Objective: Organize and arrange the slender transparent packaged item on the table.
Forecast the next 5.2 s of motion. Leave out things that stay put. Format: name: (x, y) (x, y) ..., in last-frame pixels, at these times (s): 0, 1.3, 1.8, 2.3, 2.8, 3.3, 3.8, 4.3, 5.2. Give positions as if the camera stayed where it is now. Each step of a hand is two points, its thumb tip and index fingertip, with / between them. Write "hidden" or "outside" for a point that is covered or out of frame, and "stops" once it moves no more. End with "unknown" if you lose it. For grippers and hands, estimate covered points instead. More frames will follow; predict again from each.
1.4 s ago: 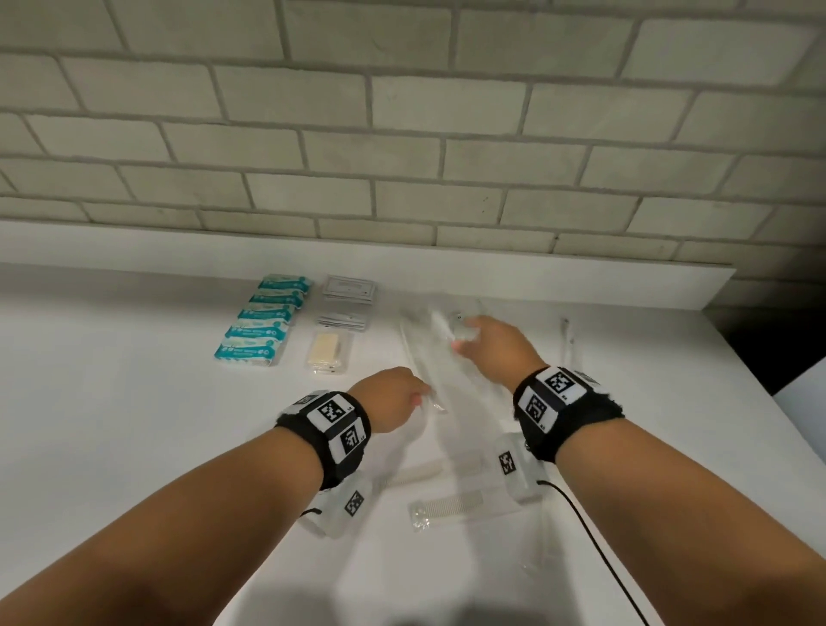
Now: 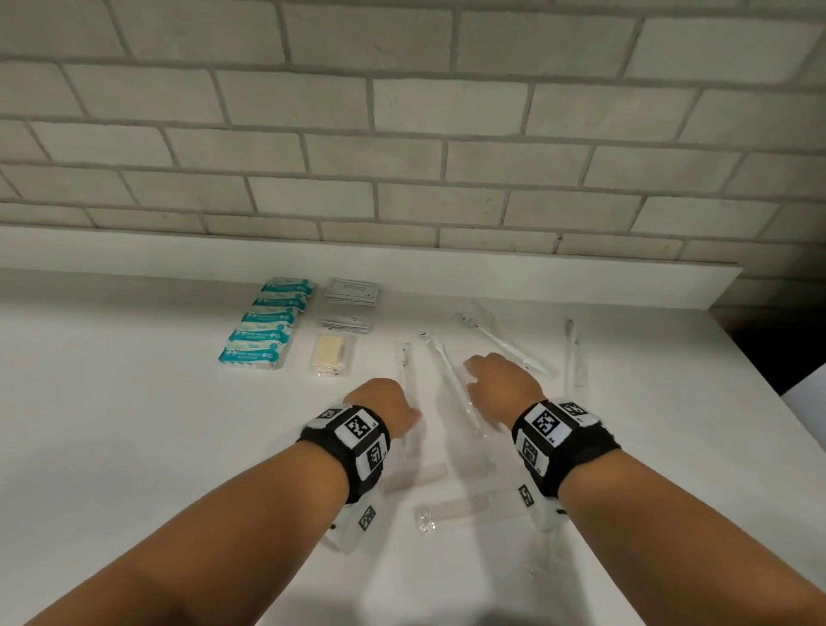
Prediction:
toothbrush in clear wrapper: (408, 374) (399, 316) stops
toothbrush in clear wrapper: (452, 381) (415, 320) stops
toothbrush in clear wrapper: (501, 345) (501, 345) (484, 322) (428, 322) (436, 324) stops
toothbrush in clear wrapper: (497, 328) (497, 328) (497, 328) (497, 328) (483, 336) (486, 341) (471, 337) (454, 331) (454, 331)
toothbrush in clear wrapper: (574, 359) (574, 359) (574, 359) (574, 359) (574, 359) (574, 359) (574, 359) (574, 359) (469, 336)
left hand: (416, 406)/(390, 405) (413, 352)/(408, 329) (433, 362)/(434, 324) (431, 370)/(426, 328) (446, 377)/(446, 336) (442, 384)/(448, 343) (443, 384)/(450, 343) (446, 385)/(457, 332) (455, 379)/(456, 332)
right hand: (478, 381)/(469, 368) (426, 350)/(420, 325) (498, 323)/(494, 318) (445, 356)/(428, 331) (518, 335)/(511, 332) (482, 347)/(488, 333) (483, 332)/(483, 321) (490, 338)/(478, 320) (480, 346)/(475, 340)

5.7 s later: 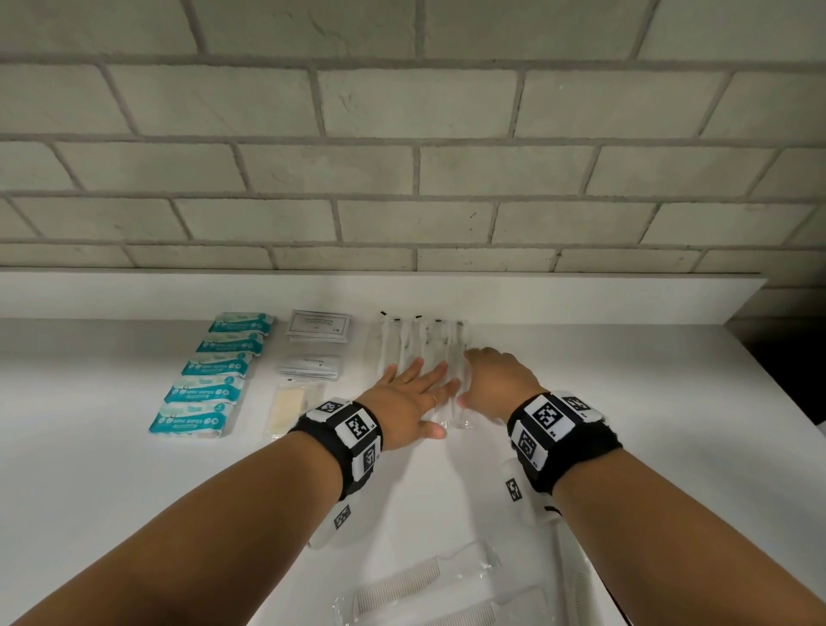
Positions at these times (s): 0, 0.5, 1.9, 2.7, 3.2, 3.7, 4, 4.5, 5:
comb in clear wrapper: (416, 580) (416, 580) (577, 612) (463, 538) (570, 445) (586, 418) (581, 416) (620, 410) (599, 446)
comb in clear wrapper: (488, 609) (488, 609) (612, 552) (540, 573) (656, 495) (536, 411) (541, 445) (568, 388) (553, 407)
left hand: (443, 431)/(457, 379) (429, 391)/(404, 346) outside/(602, 597) (490, 524)/(475, 505) (588, 428)/(573, 412) (532, 415)/(514, 372) (580, 455)/(511, 399) (516, 386)/(520, 376) (572, 450)/(557, 415)
right hand: (462, 394)/(466, 364) (465, 398)/(460, 367) (633, 600)/(651, 561) (579, 624)/(573, 557) (623, 446)/(626, 421) (589, 429)/(605, 405) (587, 425)/(601, 406) (629, 410)/(640, 397) (612, 453)/(579, 419)

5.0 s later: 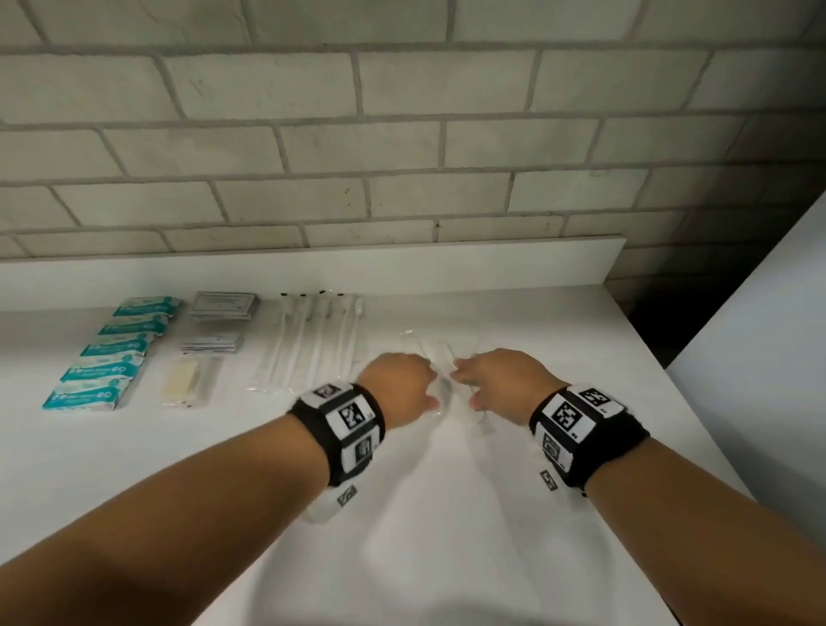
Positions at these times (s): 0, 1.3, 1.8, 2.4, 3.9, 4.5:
comb in clear wrapper: (429, 361) (416, 335) stops
comb in clear wrapper: hidden (471, 355) (472, 368) (502, 353) stops
comb in clear wrapper: hidden (521, 408) (521, 408) (521, 408) (521, 396) (535, 358)
left hand: (436, 396)/(432, 368) (440, 389)/(446, 366) (436, 380)/(439, 372) (460, 378)/(467, 346) (476, 388)/(472, 353) (503, 380)/(492, 347)
right hand: (475, 397)/(453, 371) (488, 373)/(495, 364) (516, 369)/(492, 384) (513, 368)/(517, 344) (526, 418)/(533, 400) (546, 395)/(532, 366)

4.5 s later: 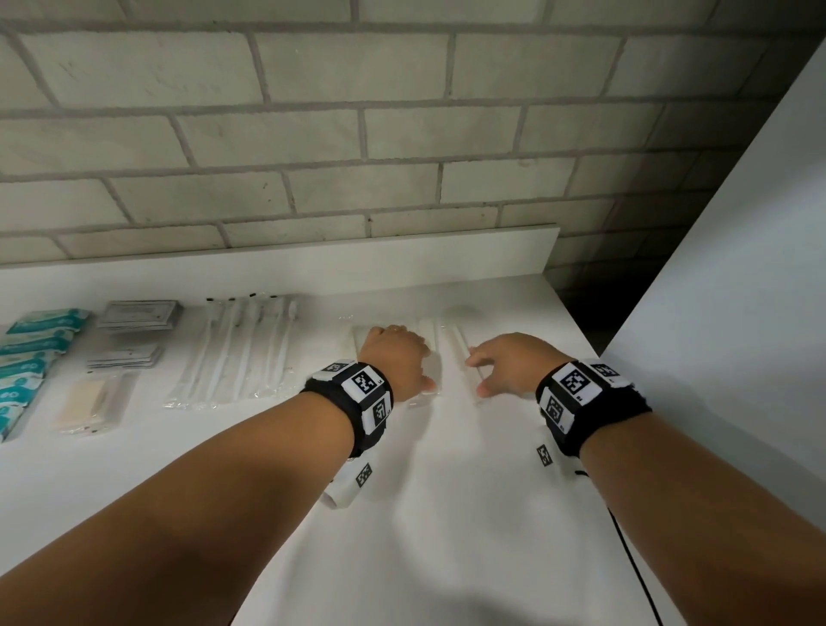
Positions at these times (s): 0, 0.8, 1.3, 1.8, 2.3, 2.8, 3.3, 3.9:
comb in clear wrapper: (430, 351) (430, 351) (419, 350) (408, 349) (398, 348) (386, 333) (402, 350) (402, 350)
comb in clear wrapper: (465, 355) (463, 349) (455, 342) (455, 342) (454, 332) (454, 332) (440, 326) (452, 334)
left hand: (439, 377)/(430, 344) (452, 375)/(441, 344) (425, 374)/(412, 341) (421, 366)/(405, 333) (377, 370)/(379, 335) (356, 381)/(348, 352) (385, 382)/(388, 349) (419, 395)/(426, 360)
right hand: (482, 390)/(470, 361) (485, 373)/(467, 344) (461, 378)/(443, 352) (452, 375)/(435, 348) (420, 384)/(404, 359) (383, 377)/(387, 362) (429, 365)/(414, 355) (461, 351)/(441, 339)

